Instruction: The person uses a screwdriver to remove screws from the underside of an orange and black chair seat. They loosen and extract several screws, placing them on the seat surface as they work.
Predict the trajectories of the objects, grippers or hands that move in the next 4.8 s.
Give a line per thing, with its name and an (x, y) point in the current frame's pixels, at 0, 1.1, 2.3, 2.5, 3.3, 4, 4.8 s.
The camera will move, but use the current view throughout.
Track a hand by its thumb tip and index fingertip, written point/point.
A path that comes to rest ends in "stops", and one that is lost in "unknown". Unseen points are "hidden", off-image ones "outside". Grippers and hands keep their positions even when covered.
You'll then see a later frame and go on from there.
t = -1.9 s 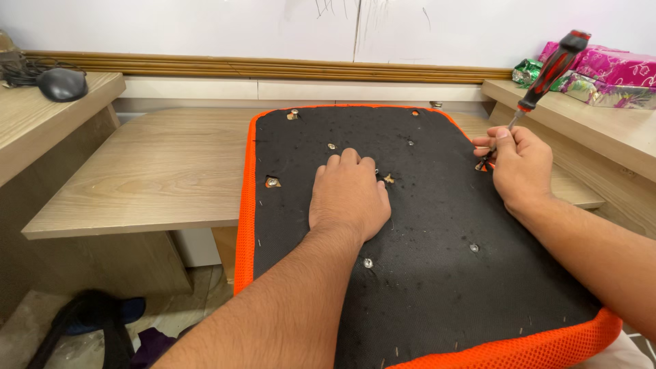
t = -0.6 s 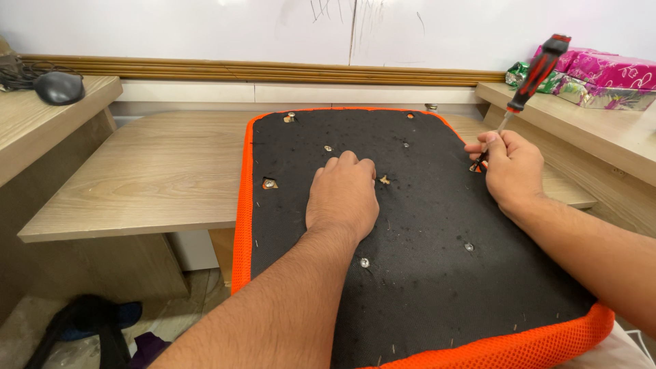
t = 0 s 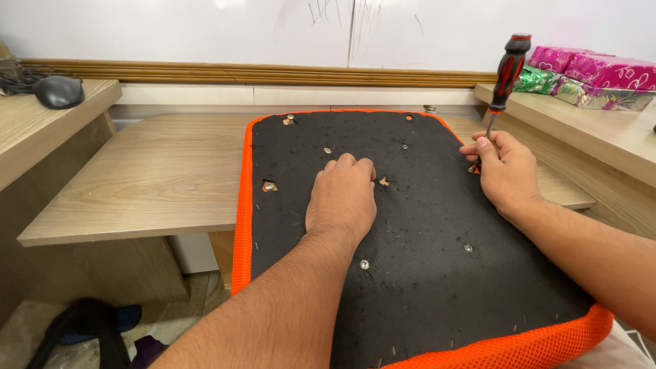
red and black screwdriver: (502, 94) (547, 111) (421, 148) (420, 149) (425, 146) (456, 115) (376, 98)
left hand: (372, 182)/(368, 180) (369, 186)/(364, 180) (372, 187)/(366, 164) (372, 186)/(366, 181) (363, 189)/(362, 178) (371, 185)/(366, 179) (329, 169)/(323, 163)
right hand: (481, 139)/(474, 140) (486, 140)/(479, 144) (446, 171)/(454, 170) (446, 172)/(455, 171) (454, 160)/(457, 171) (475, 146)/(477, 152) (347, 127)/(346, 127)

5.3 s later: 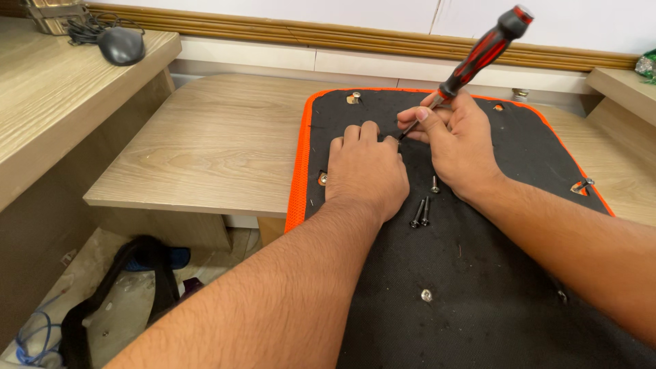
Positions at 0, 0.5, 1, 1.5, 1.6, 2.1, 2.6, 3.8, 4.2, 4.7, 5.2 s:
red and black screwdriver: (463, 75) (450, 71) (525, 93) (548, 99) (548, 97) (495, 82) (471, 86) (471, 82) (465, 78) (457, 75) (461, 79)
short silver screw: (435, 184) (435, 184) (446, 190) (461, 186) (459, 187) (453, 188) stops
long black screw: (418, 214) (418, 214) (424, 223) (460, 223) stops
long black screw: (426, 212) (426, 212) (432, 218) (468, 220) stops
left hand: (398, 158)/(387, 155) (398, 164)/(391, 136) (442, 185)/(441, 170) (487, 187)/(464, 158) (485, 191)/(463, 161) (423, 171)/(399, 145) (420, 177)/(396, 146) (417, 174)/(391, 127) (422, 178)/(403, 135) (424, 179)/(405, 142) (424, 177)/(406, 144)
right hand: (422, 110)/(423, 105) (412, 118)/(409, 114) (473, 107)/(477, 101) (502, 109)/(499, 106) (505, 106)/(496, 107) (454, 99)/(445, 106) (430, 106)/(425, 110) (431, 109)/(428, 109) (423, 116)/(413, 113) (413, 124)/(409, 119) (415, 125)/(410, 119)

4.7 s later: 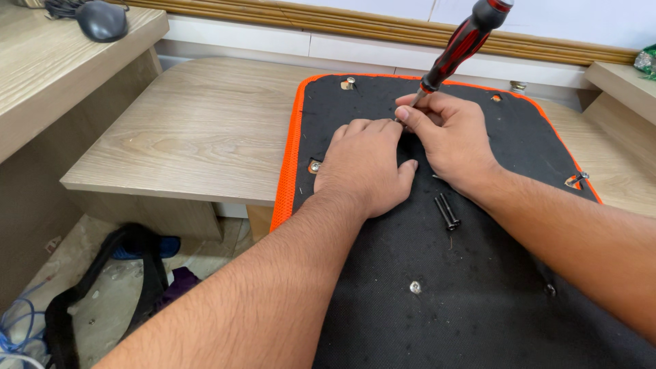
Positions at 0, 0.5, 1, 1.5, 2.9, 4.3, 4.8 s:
red and black screwdriver: (449, 60) (453, 65) (452, 63) (457, 62) (448, 65) (478, 73) (483, 76)
right hand: (403, 112)/(399, 107) (405, 113)/(400, 106) (407, 112)/(404, 105) (410, 108)/(411, 97) (408, 108)/(413, 104) (429, 96)/(422, 99) (439, 96)/(428, 93)

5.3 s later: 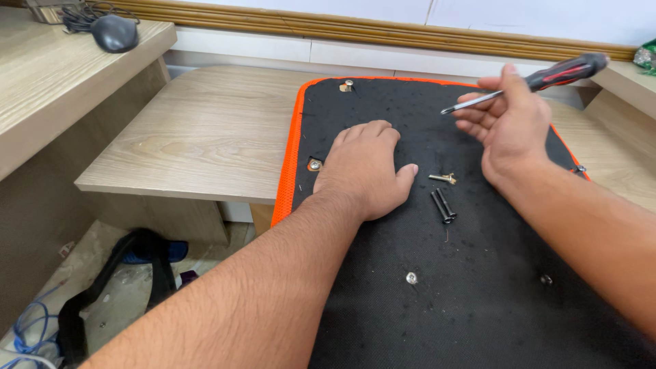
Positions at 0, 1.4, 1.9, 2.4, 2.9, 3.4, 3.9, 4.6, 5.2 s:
red and black screwdriver: (529, 84) (519, 106) (492, 115) (491, 81) (456, 63) (464, 72) (458, 64) (464, 72) (464, 72)
short silver screw: (441, 177) (442, 180) (440, 171) (412, 187) stops
left hand: (411, 169)/(393, 133) (443, 181)/(436, 148) (433, 172)/(431, 169) (409, 152)/(390, 136) (410, 154)/(383, 130) (410, 154)/(384, 132) (408, 154)/(389, 130) (409, 154)/(386, 121) (408, 155)/(386, 122)
right hand: (516, 67)/(484, 83) (468, 106)/(470, 109) (439, 121)/(442, 114) (445, 101)/(439, 113) (414, 91)/(411, 99) (418, 95)/(416, 101) (420, 95)/(420, 83) (425, 96)/(425, 90) (425, 97)/(423, 92)

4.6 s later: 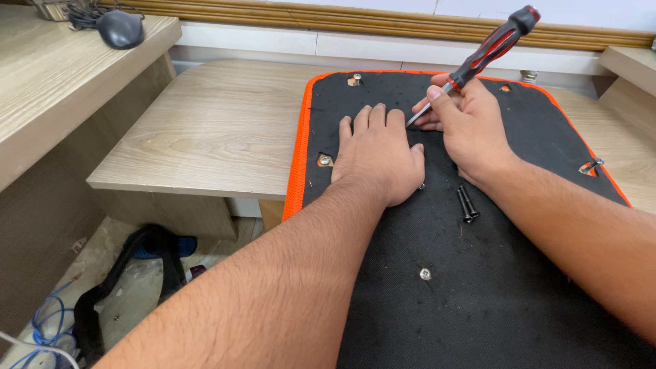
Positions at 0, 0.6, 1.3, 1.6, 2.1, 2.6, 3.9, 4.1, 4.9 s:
red and black screwdriver: (474, 65) (473, 65) (484, 65) (480, 66) (474, 69) (487, 62) (493, 72) (493, 75) (593, 80)
left hand: (417, 150)/(393, 116) (417, 151)/(393, 117) (412, 149)/(407, 132) (415, 152)/(405, 132) (418, 150)/(395, 129) (418, 151)/(397, 129) (420, 149)/(404, 123) (420, 151)/(404, 123) (385, 146)/(333, 101)
right hand: (433, 90)/(433, 84) (433, 91)/(431, 86) (442, 89)/(442, 78) (440, 91)/(441, 80) (436, 93)/(438, 84) (445, 88)/(450, 72) (450, 82)/(440, 88) (451, 84)/(441, 89) (552, 79)/(547, 93)

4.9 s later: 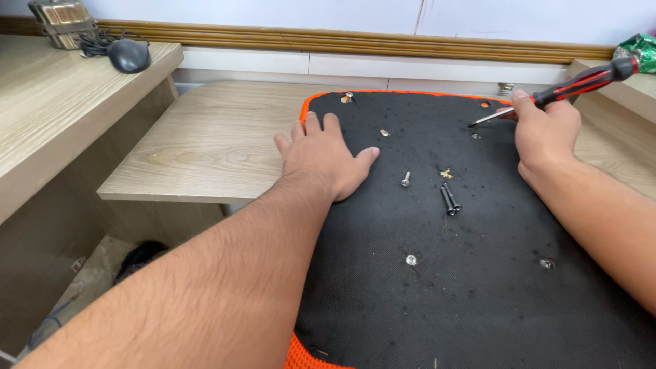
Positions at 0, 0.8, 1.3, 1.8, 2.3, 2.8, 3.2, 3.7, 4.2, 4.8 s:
red and black screwdriver: (555, 93) (562, 102) (556, 106) (547, 103) (540, 100) (463, 94) (461, 96) (436, 68) stops
short silver screw: (406, 179) (406, 179) (406, 179) (406, 179) (406, 179) (406, 179) (406, 179) (406, 179) (406, 179) (431, 188)
left hand: (373, 154)/(326, 116) (360, 156)/(334, 139) (409, 168)/(391, 140) (411, 167)/(392, 136) (410, 165)/(390, 139) (410, 170)/(389, 138) (410, 169)/(388, 138) (408, 168)/(388, 138) (411, 170)/(389, 140) (420, 176)/(392, 145)
right hand: (519, 93)/(517, 106) (529, 105)/(523, 117) (524, 107)/(515, 117) (514, 105)/(508, 116) (518, 92)/(506, 104) (433, 99)/(424, 114) (427, 104)/(420, 116) (400, 100)/(403, 110) (398, 105)/(396, 112) (404, 113)/(397, 111)

